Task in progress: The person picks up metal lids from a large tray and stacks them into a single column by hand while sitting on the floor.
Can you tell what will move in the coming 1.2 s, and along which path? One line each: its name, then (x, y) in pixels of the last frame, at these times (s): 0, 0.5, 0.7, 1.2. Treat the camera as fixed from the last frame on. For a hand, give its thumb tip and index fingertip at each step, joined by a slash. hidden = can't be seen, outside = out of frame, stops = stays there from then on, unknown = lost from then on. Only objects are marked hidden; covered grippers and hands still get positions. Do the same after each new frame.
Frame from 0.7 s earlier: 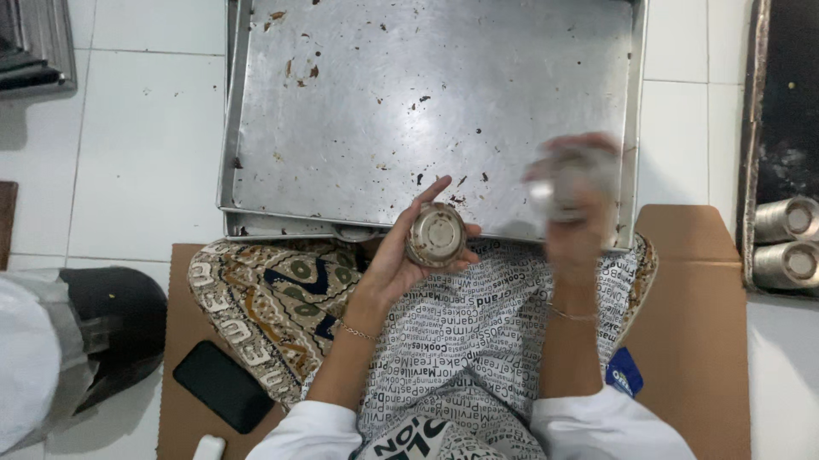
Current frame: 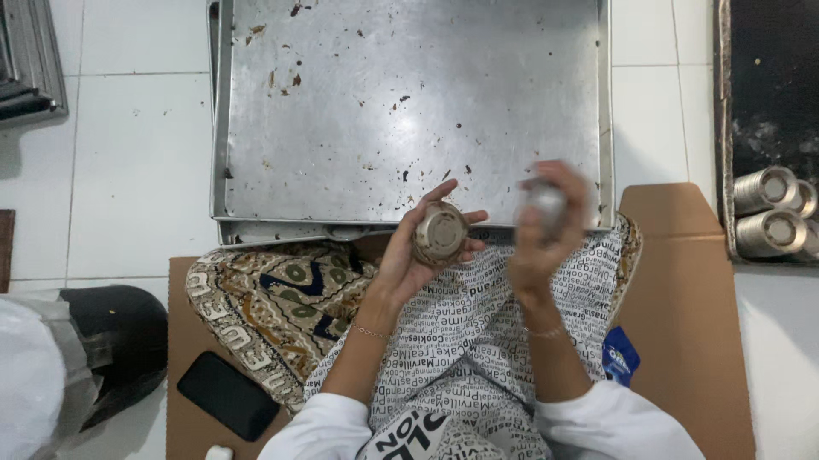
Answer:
stack of metal lids: (439, 233) (433, 257) (428, 262) (425, 249)
small stack of silver metal lids: (544, 208) (445, 260) (453, 256) (472, 239)
left hand: (423, 212)/(452, 194) (426, 238)/(450, 230) (432, 249)/(435, 232) (414, 230)/(424, 217)
right hand: (518, 223)/(534, 185) (411, 290)/(429, 232) (434, 279)/(453, 229) (478, 243)/(492, 201)

